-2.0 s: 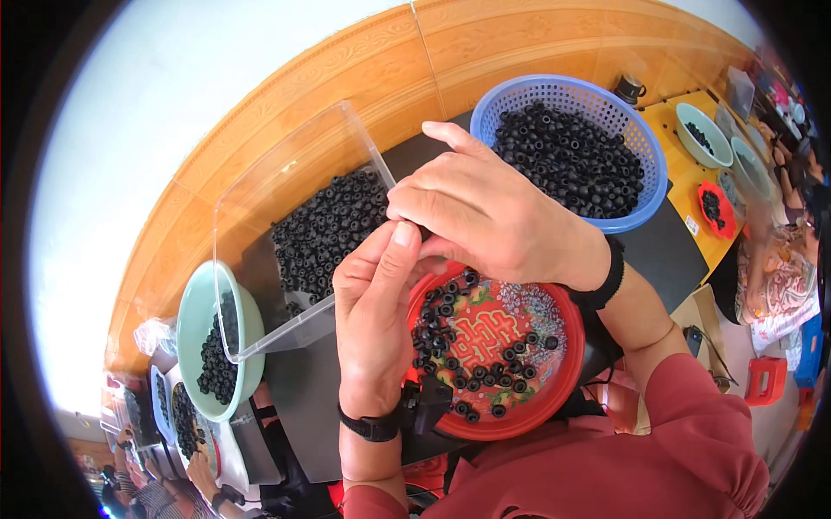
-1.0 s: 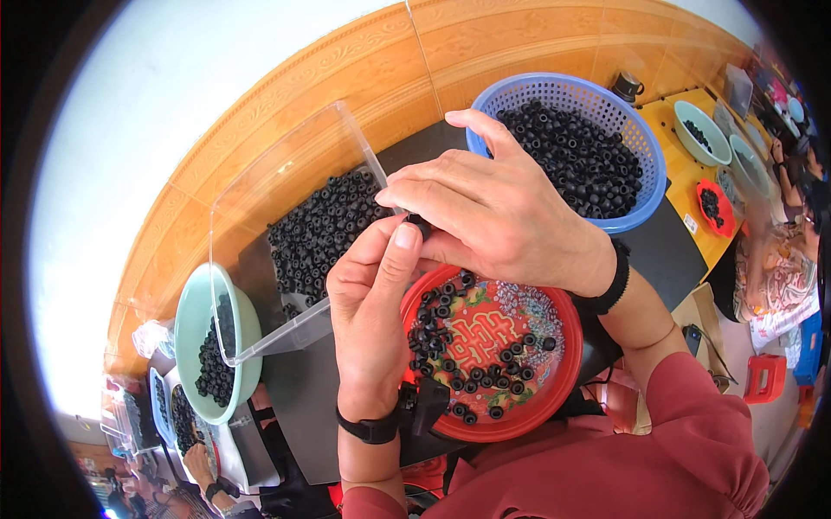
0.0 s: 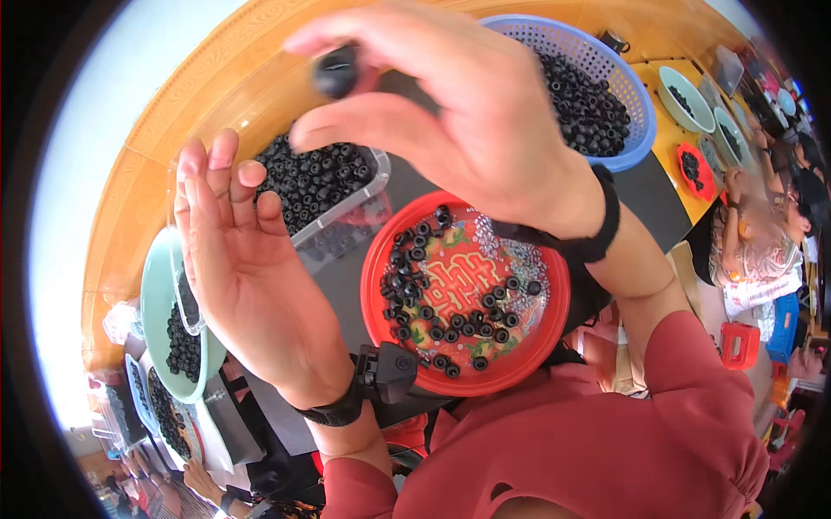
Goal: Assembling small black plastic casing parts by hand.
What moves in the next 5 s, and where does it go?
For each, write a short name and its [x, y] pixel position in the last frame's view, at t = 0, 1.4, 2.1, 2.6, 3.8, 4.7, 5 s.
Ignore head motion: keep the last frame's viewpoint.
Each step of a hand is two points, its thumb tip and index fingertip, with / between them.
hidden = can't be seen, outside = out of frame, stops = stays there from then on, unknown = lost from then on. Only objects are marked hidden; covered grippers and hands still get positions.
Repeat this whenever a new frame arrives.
black plastic casing: hidden [427, 160] [389, 161] [423, 248] [434, 351] [412, 341] [422, 342]
small metal insert: hidden hidden hidden [495, 224] [436, 349] hidden hidden
left hand: [189, 204]/[198, 149] [439, 181]/[424, 159] [365, 173]/[386, 124] [425, 268]/[419, 215] [439, 358]/[389, 316] [401, 337]/[400, 319] [418, 334]/[417, 316]
right hand: [325, 140]/[342, 63] [453, 193]/[436, 185] [447, 274]/[452, 265] [519, 226]/[499, 216] [436, 320]/[419, 300] [441, 274]/[448, 259] [444, 335]/[446, 327]

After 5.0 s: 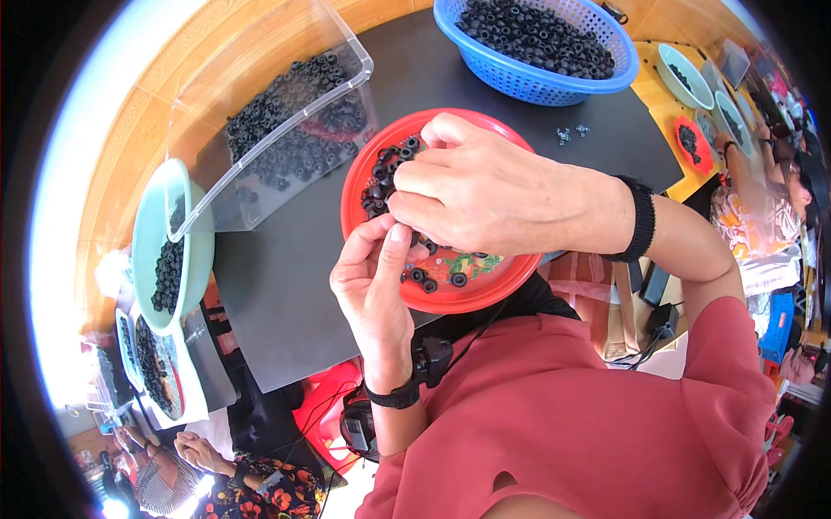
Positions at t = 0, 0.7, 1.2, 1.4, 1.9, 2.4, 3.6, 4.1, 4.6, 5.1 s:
black plastic casing: [400, 242] [424, 243] [420, 228] [422, 228] [416, 214] [426, 224] [449, 216] [450, 231] stops
small black plastic ring: hidden [423, 221] [426, 203] [424, 213] hidden hidden hidden hidden hidden hidden
left hand: [396, 230]/[397, 213] [403, 229]/[414, 211] [408, 231]/[399, 194] [413, 231]/[395, 187] [403, 220]/[393, 191] [397, 218]/[421, 197] [422, 223]/[447, 205] [424, 236]/[443, 211] [430, 227]/[451, 201] [441, 237]/[444, 214]
right hand: [422, 225]/[424, 215] [434, 235]/[428, 223] [440, 215]/[424, 199] [437, 221]/[425, 209] [432, 234]/[412, 205] [430, 233]/[423, 201] [450, 233]/[449, 203] [459, 249]/[440, 218] [463, 248]/[450, 225] [463, 244]/[462, 219]

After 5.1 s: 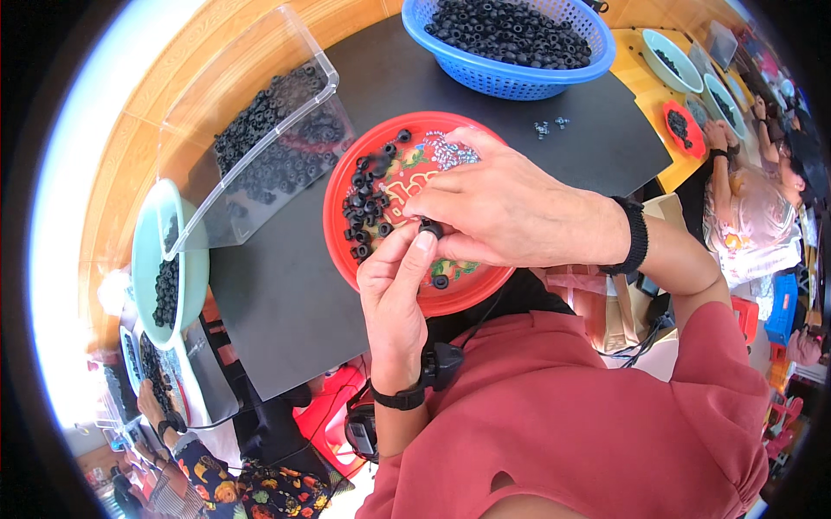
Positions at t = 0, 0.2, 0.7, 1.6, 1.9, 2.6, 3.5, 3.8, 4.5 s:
black plastic casing: [430, 230] [431, 232] [443, 193] hidden hidden hidden hidden hidden hidden
black plastic casing: [404, 135] [404, 135] [404, 135] hidden hidden [385, 229] [384, 224] [389, 219] [325, 163]
small metal insert: hidden hidden hidden hidden hidden hidden [392, 204] [393, 193] [323, 119]
left hand: [417, 241]/[420, 218] [423, 238]/[429, 216] [400, 229]/[406, 205] [374, 232]/[370, 210] [391, 229]/[372, 204] [375, 234]/[374, 206] [379, 232]/[370, 207] [393, 226]/[378, 201] [330, 168]/[305, 126]
right hand: [439, 247]/[436, 222] [442, 245]/[422, 215] [450, 210]/[452, 184] [412, 150]/[417, 140] [380, 227]/[398, 234] [404, 145]/[410, 140] [406, 200]/[394, 193] [407, 190]/[394, 182] [350, 104]/[328, 75]

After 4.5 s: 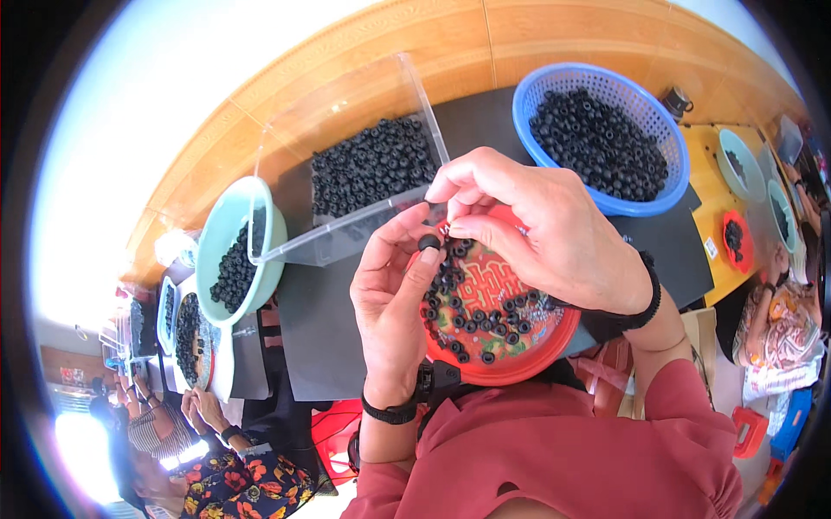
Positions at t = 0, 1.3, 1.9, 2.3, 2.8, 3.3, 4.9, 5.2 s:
black plastic casing: [428, 243] [487, 189] [419, 109] [411, 117] [406, 119] [421, 147] [469, 165] [464, 162]
small black plastic ring: hidden hidden hidden hidden hidden [464, 184] [471, 142] [469, 138]
left hand: [434, 254]/[421, 210] [492, 198]/[470, 118] [367, 154]/[404, 100] [355, 162]/[400, 101] [362, 140]/[394, 100] [386, 148]/[404, 119] [451, 165]/[460, 129] [450, 159]/[453, 125]
right hand: [468, 221]/[458, 194] [514, 157]/[463, 118] [474, 275]/[475, 267] [477, 270]/[482, 263] [472, 277]/[473, 267] [473, 204]/[474, 184] [483, 150]/[467, 139] [479, 143]/[466, 133]

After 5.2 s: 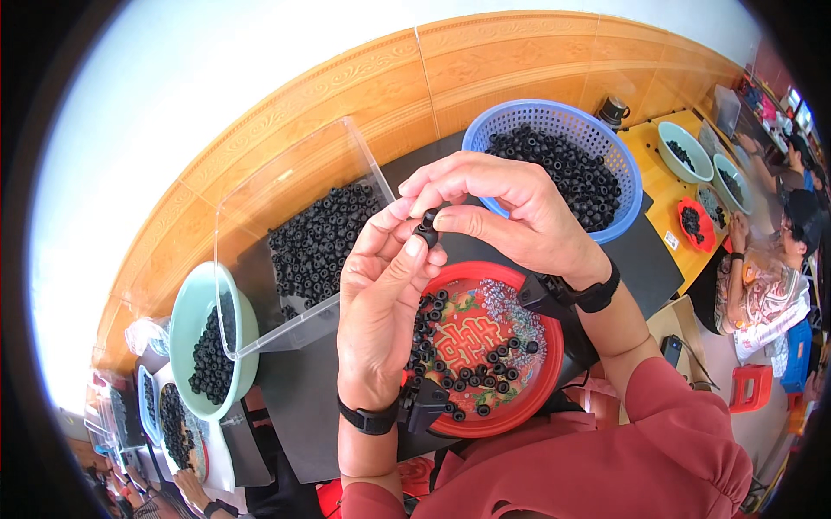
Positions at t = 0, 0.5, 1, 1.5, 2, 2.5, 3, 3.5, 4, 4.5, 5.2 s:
small black plastic ring: [430, 217] [413, 223] hidden hidden hidden hidden hidden hidden hidden hidden hidden
left hand: [413, 239]/[409, 200] [400, 240]/[399, 205] [395, 230]/[423, 215] [411, 237]/[439, 221] [421, 237]/[448, 218] [430, 244]/[414, 234] [400, 232]/[441, 227] [404, 231]/[432, 219] [281, 241]/[293, 201] [330, 223]/[339, 191] [431, 238]/[436, 212]
right hand: [441, 220]/[426, 211] [428, 249]/[407, 214] [417, 254]/[406, 208] [426, 257]/[413, 204] [437, 259]/[429, 228] [430, 242]/[421, 209] [430, 255]/[419, 216] [434, 253]/[422, 215] [366, 192]/[375, 154] [449, 295]/[452, 291] [453, 239]/[446, 265]

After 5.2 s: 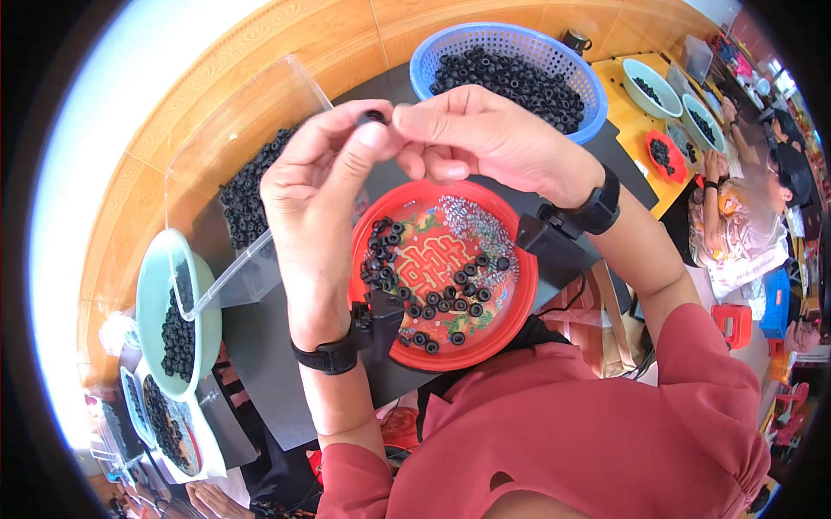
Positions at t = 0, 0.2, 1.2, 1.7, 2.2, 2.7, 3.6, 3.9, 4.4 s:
black plastic casing: [373, 119] [343, 116] [342, 126] [317, 119] [293, 112] [281, 108] [367, 150] [371, 146] [362, 131]
small metal insert: hidden hidden [376, 114] [333, 108] [294, 104] [281, 100] [369, 147] [374, 144] [362, 126]
left hand: [373, 132]/[377, 107] [332, 121]/[346, 99] [329, 133]/[334, 102] [334, 128]/[330, 97] [266, 137]/[278, 96] [241, 134]/[268, 94] [348, 133]/[363, 120] [345, 134]/[361, 118] [345, 136]/[350, 109]
right hand: [399, 132]/[395, 166] [418, 203]/[421, 199] [390, 114]/[388, 114] [346, 114]/[346, 83] [375, 147]/[372, 138] [399, 256]/[403, 245] [391, 122]/[371, 102] [383, 116]/[371, 101] [384, 107]/[376, 93]

